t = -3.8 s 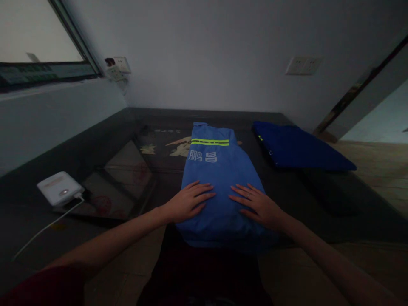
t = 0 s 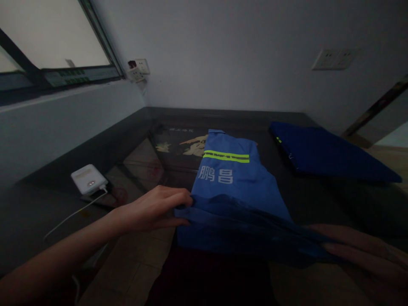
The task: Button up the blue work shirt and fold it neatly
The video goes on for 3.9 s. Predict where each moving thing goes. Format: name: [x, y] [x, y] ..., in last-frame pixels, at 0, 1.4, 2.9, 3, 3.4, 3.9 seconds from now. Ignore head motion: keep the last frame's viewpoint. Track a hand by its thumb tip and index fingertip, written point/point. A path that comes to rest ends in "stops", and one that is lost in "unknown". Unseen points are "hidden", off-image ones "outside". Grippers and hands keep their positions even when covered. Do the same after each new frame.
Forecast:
light blue work shirt: [237, 201] [240, 199] hidden [271, 227] [236, 184] [231, 187]
left hand: [187, 224]/[188, 210] [175, 222]/[175, 224] unknown
right hand: [334, 256]/[318, 241] [311, 219]/[302, 215] unknown

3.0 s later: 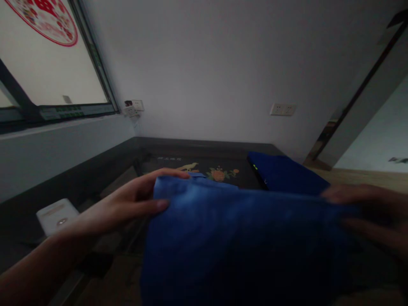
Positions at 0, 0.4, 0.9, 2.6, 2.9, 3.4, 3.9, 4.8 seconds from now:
light blue work shirt: [239, 242] [220, 210] [218, 214] [206, 217] [212, 214] [210, 204] [216, 206] [212, 209]
left hand: [164, 210]/[180, 182] [194, 158]/[195, 159] [191, 173]/[191, 171] [177, 255]/[178, 230] [180, 235]/[179, 215] [175, 228]/[178, 220] [185, 234]/[191, 226] [172, 239]/[171, 236]

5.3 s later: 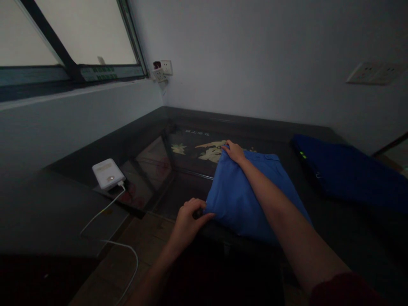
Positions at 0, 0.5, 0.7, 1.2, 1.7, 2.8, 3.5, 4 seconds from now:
light blue work shirt: [247, 194] [248, 193] [248, 192] [255, 195] [258, 195] [260, 198] [263, 202] [258, 202]
left hand: [213, 214]/[209, 215] [211, 212]/[210, 222] [207, 219]/[210, 220] [206, 215]/[205, 214] [212, 220]/[206, 217] [220, 208]/[213, 213] [217, 212]/[209, 197] [239, 207]/[244, 196]
right hand: [222, 147]/[225, 146] [223, 145]/[225, 145] [222, 147]/[224, 146] [284, 159]/[279, 157] [321, 261]/[318, 257] [313, 255]/[322, 264] [345, 267]/[346, 275] [275, 211]/[277, 196]

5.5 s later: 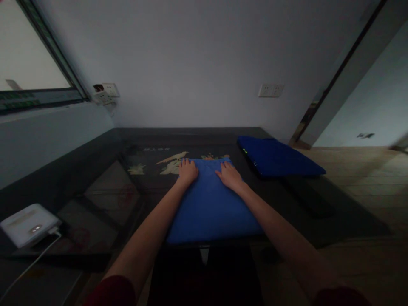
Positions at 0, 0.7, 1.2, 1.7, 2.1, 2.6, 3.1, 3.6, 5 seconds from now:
left hand: [198, 167]/[193, 162] [180, 163]/[180, 157] [197, 209]/[195, 194] [190, 215]/[194, 200] [158, 235]/[163, 221] [170, 245]/[173, 225] [171, 232]/[170, 214] [163, 240]/[161, 226] [173, 228]/[173, 234]
right hand: [216, 171]/[221, 163] [220, 172]/[223, 164] [181, 167]/[182, 161] stops

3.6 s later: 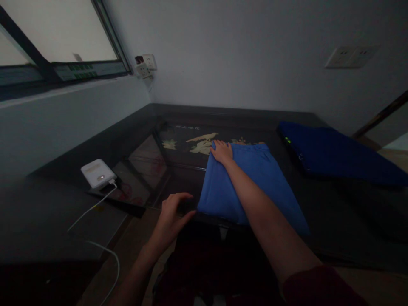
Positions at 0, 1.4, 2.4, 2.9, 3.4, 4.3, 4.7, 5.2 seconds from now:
left hand: [195, 211]/[194, 199] [207, 204]/[205, 209] [200, 208]/[204, 197] [227, 206]/[229, 186] [233, 217]/[230, 187] [232, 163]/[232, 153] [211, 149]/[211, 145] [216, 147]/[215, 148]
right hand: [211, 147]/[215, 141] [211, 147]/[214, 141] [211, 147]/[215, 141] [210, 146]/[214, 140] [211, 142]/[214, 137] [256, 163]/[258, 154] [279, 158]/[279, 158] [289, 198]/[298, 211]

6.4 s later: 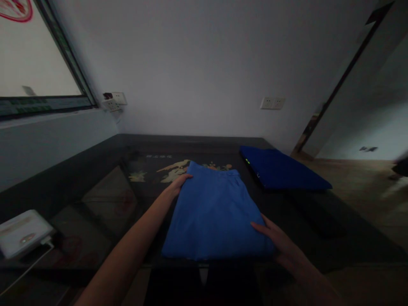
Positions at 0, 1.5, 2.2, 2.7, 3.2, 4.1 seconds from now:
light blue work shirt: [215, 212] [277, 155] [286, 159] [282, 163] stops
left hand: [194, 177]/[197, 177] [245, 137]/[247, 135] [255, 146]/[256, 146] [251, 153]/[249, 151] [253, 146]/[248, 140] [283, 175]/[286, 171]
right hand: [252, 220]/[250, 210] [307, 161]/[299, 152] [319, 163]/[309, 158] [316, 169]/[309, 159] [317, 157]/[317, 153] [265, 152]/[262, 147]

